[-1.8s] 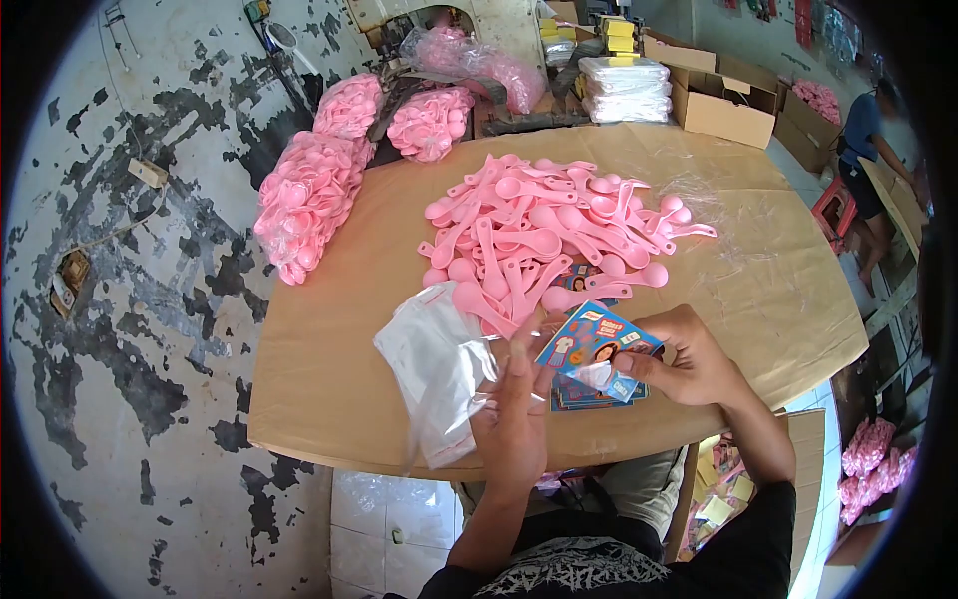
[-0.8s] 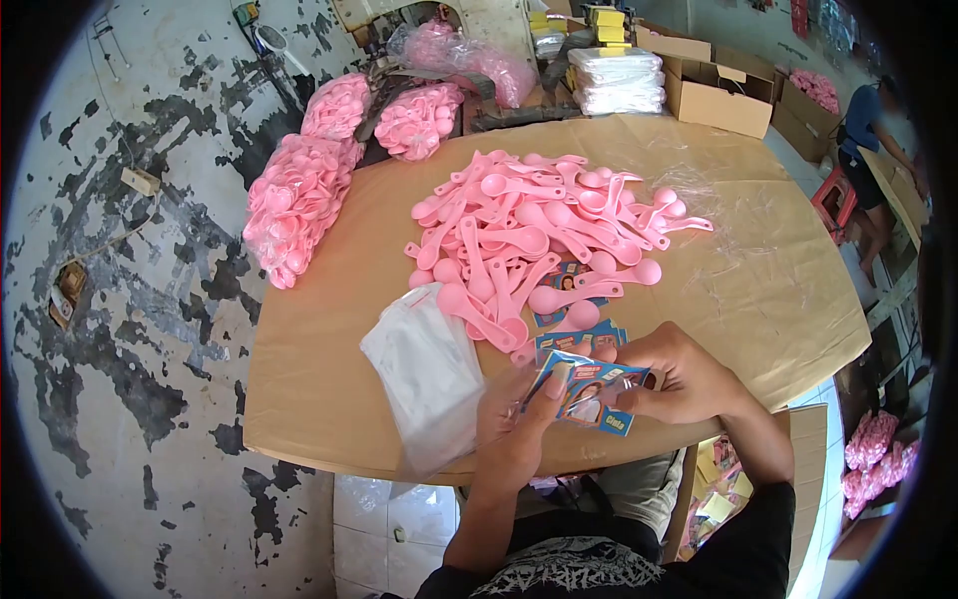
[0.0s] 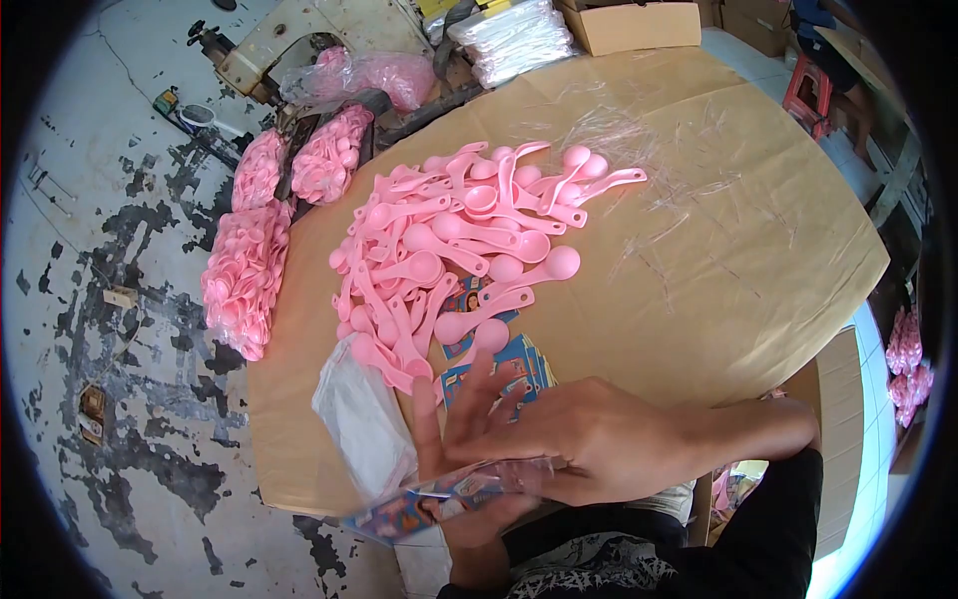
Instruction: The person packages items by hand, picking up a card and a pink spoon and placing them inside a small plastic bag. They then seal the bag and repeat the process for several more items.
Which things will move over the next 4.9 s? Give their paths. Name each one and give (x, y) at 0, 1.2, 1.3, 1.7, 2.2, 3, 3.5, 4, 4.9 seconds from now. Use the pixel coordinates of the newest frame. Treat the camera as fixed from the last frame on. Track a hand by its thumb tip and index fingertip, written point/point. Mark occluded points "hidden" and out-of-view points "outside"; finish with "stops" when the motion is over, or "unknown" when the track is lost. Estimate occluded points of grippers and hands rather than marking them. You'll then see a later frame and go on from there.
blue printed card with yellow back: (424, 506) (382, 490) (393, 493) (382, 486) (400, 471) (488, 411) (523, 451) (526, 485) (541, 489)
clear plastic bag: (446, 499) (412, 470) (431, 465) (408, 458) (436, 439) (518, 379) (477, 419) (515, 450) (529, 449)
pink plastic spoon: hidden hidden hidden (562, 153) (493, 361) (556, 344) (475, 408) (495, 439) (503, 446)
left hand: (502, 498)/(424, 386) (438, 502)/(389, 462) (459, 499)/(399, 457) (398, 476)/(349, 443) (423, 466)/(367, 430) (441, 509)/(450, 381) (529, 425)/(533, 371) (462, 400)/(488, 367) (457, 426)/(470, 383)
right hand: (508, 472)/(480, 457) (548, 258)/(524, 238) (567, 197)/(547, 180) (566, 160)/(555, 149) (534, 308)/(530, 336) (614, 286)/(646, 278) (422, 347)/(407, 300) (478, 392)/(470, 365) (579, 222)/(581, 195)

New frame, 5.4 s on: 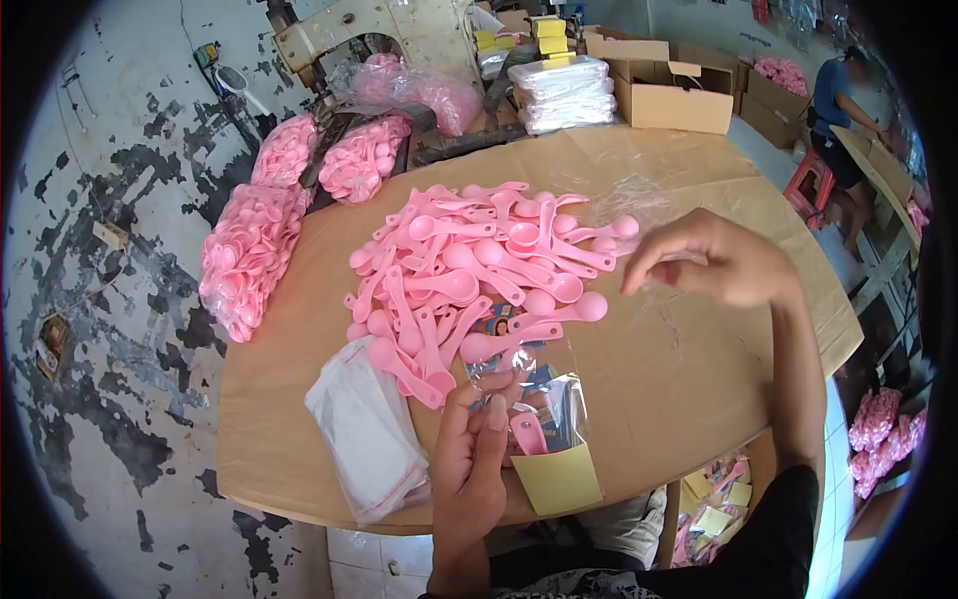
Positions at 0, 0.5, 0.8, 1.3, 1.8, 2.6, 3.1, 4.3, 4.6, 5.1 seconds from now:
blue printed card with yellow back: (557, 479) (554, 476) (550, 483) (555, 485) (550, 487) (546, 507) (547, 506) (560, 504) (569, 510) (583, 506)
clear plastic bag: (548, 434) (546, 431) (545, 440) (552, 445) (548, 445) (550, 467) (552, 468) (561, 490) (572, 497) (588, 493)
pink plastic spoon: (530, 436) (526, 432) (528, 439) (530, 440) (528, 443) (539, 461) (540, 460) (562, 449) (566, 458) hidden
left hand: (493, 408)/(499, 376) (493, 401)/(495, 364) (498, 413)/(491, 365) (504, 410)/(498, 363) (497, 417)/(490, 365) (519, 432)/(519, 387) (515, 432)/(520, 388) (533, 450)/(547, 423) (544, 466)/(561, 458) (580, 485)/(579, 452)
right hand: (679, 243)/(636, 238) (677, 269)/(632, 242) (705, 202)/(686, 185) (722, 219)/(695, 215) (728, 215)/(689, 193) (726, 218)/(709, 183) (762, 325)/(737, 283) (588, 442)/(569, 425) (628, 470)/(600, 474) (663, 436)/(651, 434)

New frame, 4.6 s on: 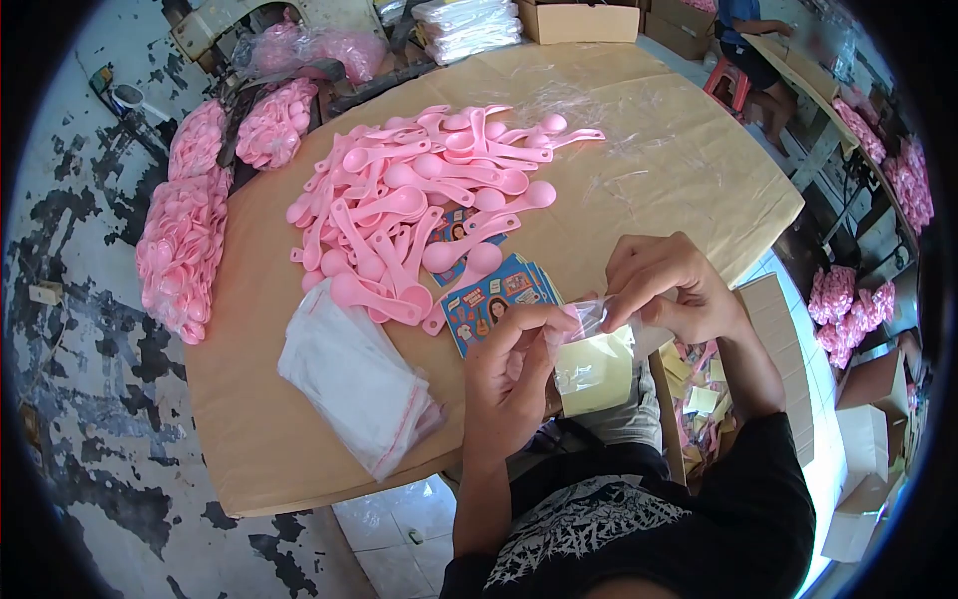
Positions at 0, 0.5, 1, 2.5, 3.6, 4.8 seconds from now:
blue printed card with yellow back: (494, 307) (494, 307) (494, 307) (487, 262) (460, 338) (420, 378)
clear plastic bag: hidden hidden (333, 383) (372, 363) (443, 337) (462, 355)
pink plastic spoon: (567, 139) (567, 139) (567, 139) (567, 139) (567, 139) (574, 116)
left hand: (555, 329)/(569, 317) (594, 344)/(581, 311) (379, 465)/(340, 427) (384, 336)/(399, 290) (491, 322)/(457, 288) (487, 369)/(427, 310)
right hand: (634, 317)/(612, 322) (655, 276)/(644, 275) (626, 355)/(605, 329) (515, 252)/(507, 240) (519, 325)/(487, 312) (610, 110)/(607, 103)

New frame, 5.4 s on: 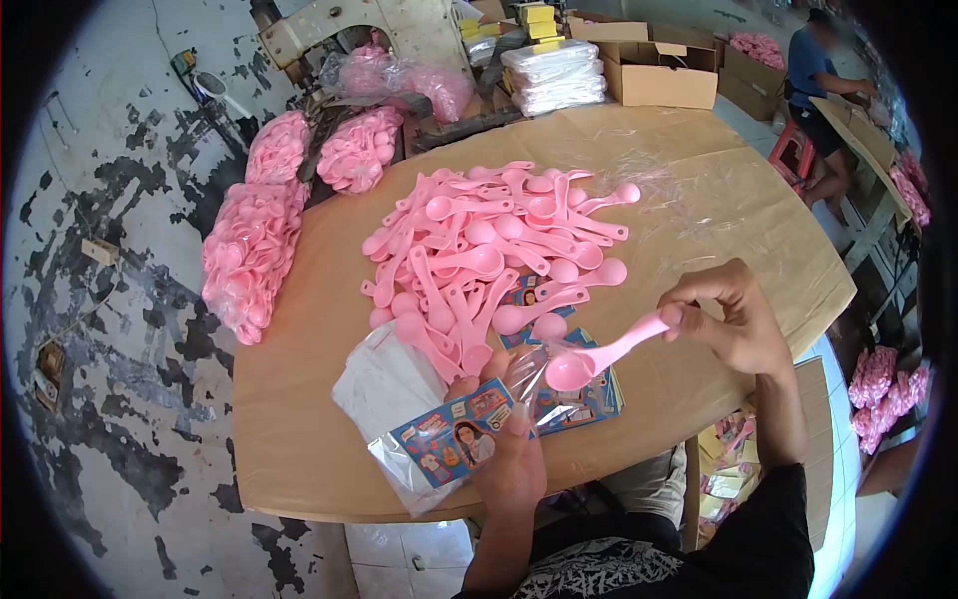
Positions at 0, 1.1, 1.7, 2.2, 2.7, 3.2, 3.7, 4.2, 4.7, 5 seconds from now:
blue printed card with yellow back: (458, 434) (476, 436) (492, 449) (617, 315) (620, 457) (605, 476) (608, 486) (589, 468) (595, 441) (598, 440)
clear plastic bag: (467, 424) (508, 427) (523, 443) (644, 309) (614, 428) (606, 446) (613, 451) (595, 426) (597, 415) (601, 417)
pink plastic spoon: (606, 353) (517, 426) (495, 471) (622, 346) (607, 425) (605, 447) (603, 472) (588, 438) (587, 396) (593, 397)
left hand: (517, 419)/(463, 375) (524, 418)/(488, 380) (550, 427)/(511, 391) (586, 460)/(508, 370) (626, 455)/(641, 407) (585, 412)/(583, 370) (598, 433)/(608, 393) (569, 406)/(586, 375) (560, 397)/(571, 369) (566, 402)/(578, 377)
right hand: (666, 315)/(660, 318) (705, 333)/(686, 310) (582, 428)/(563, 412) (699, 311)/(703, 305) (628, 377)/(616, 329) (607, 396)/(590, 375) (662, 366)/(670, 348) (738, 266)/(725, 225) (609, 392)/(594, 378) (614, 394)/(596, 380)

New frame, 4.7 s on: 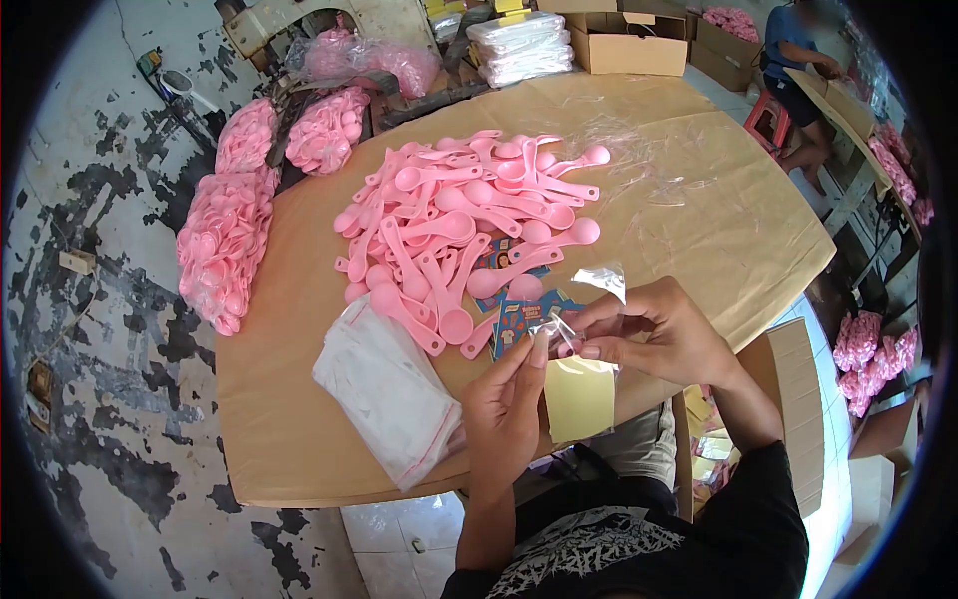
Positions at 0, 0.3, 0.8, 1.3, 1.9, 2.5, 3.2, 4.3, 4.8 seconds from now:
blue printed card with yellow back: (579, 397) (582, 395) (617, 389) (612, 395) (619, 388) (731, 405) hidden hidden hidden
clear plastic bag: (579, 370) (583, 371) (613, 377) (610, 385) (616, 377) (738, 387) hidden hidden hidden
pink plastic spoon: (566, 347) (573, 347) (599, 350) (595, 356) hidden hidden hidden hidden hidden
blue printed card with yellow back: (528, 325) (528, 325) (528, 325) (528, 325) (528, 325) (528, 325) (528, 325) (535, 321) (492, 309)
clear plastic bag: hidden hidden hidden hidden hidden (365, 401) (354, 399) (447, 373) (402, 369)
left hand: (539, 353)/(548, 325) (546, 357)/(556, 332) (580, 379)/(573, 321) (566, 378)/(589, 363) (588, 386)/(576, 382) (447, 517)/(415, 479) (406, 460)/(392, 435) (435, 391)/(422, 362) (424, 369)/(400, 334)
right hand: (589, 345)/(573, 331) (594, 347)/(575, 334) (633, 345)/(609, 341) (659, 362)/(639, 373) (653, 333)/(636, 338) (736, 381)/(726, 350) (422, 392)/(439, 377) (547, 307)/(541, 292) (525, 297)/(504, 286)

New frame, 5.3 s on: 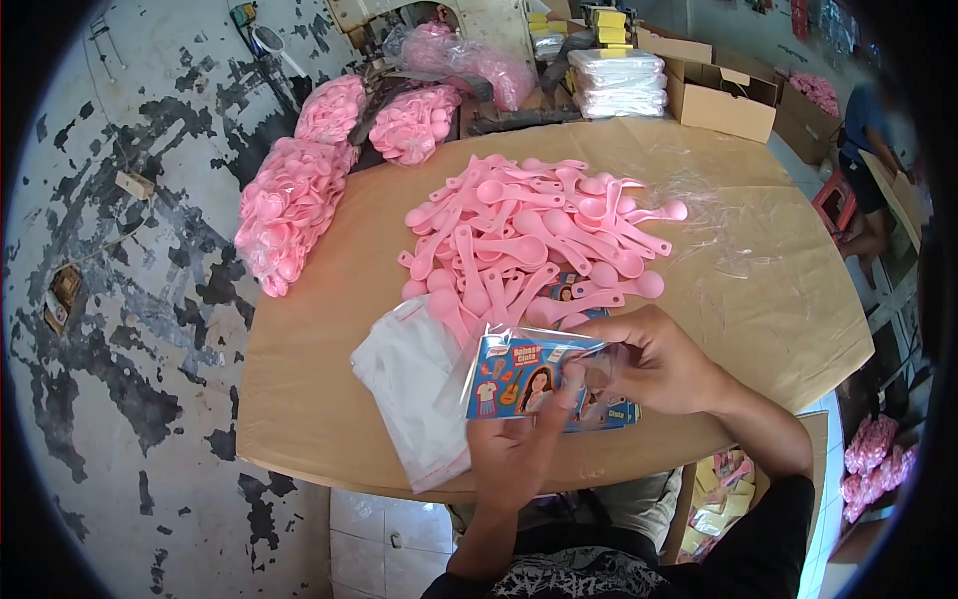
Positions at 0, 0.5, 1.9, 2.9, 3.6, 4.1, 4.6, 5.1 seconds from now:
blue printed card with yellow back: (533, 374) (515, 470) (506, 429) (598, 470) (595, 459) (594, 462) (584, 456) (475, 468)
clear plastic bag: (516, 374) (528, 454) (511, 417) (609, 398) (597, 411) (602, 414) (603, 422) (477, 440)
pink plastic spoon: hidden hidden (511, 427) (582, 439) (589, 413) (593, 412) (588, 419) (478, 428)
left hand: (568, 391)/(555, 353) (585, 455)/(552, 398) (539, 426)/(506, 376) (617, 489)/(640, 445) (559, 403)/(554, 359) (568, 396)/(567, 354) (541, 394)/(544, 338) (425, 384)/(446, 331)
right hand: (572, 370)/(562, 366) (583, 431)/(571, 411) (586, 410)/(590, 383) (606, 391)/(592, 340) (587, 370)/(576, 345) (597, 364)/(599, 353) (773, 244)/(755, 223) (726, 245)/(710, 219)

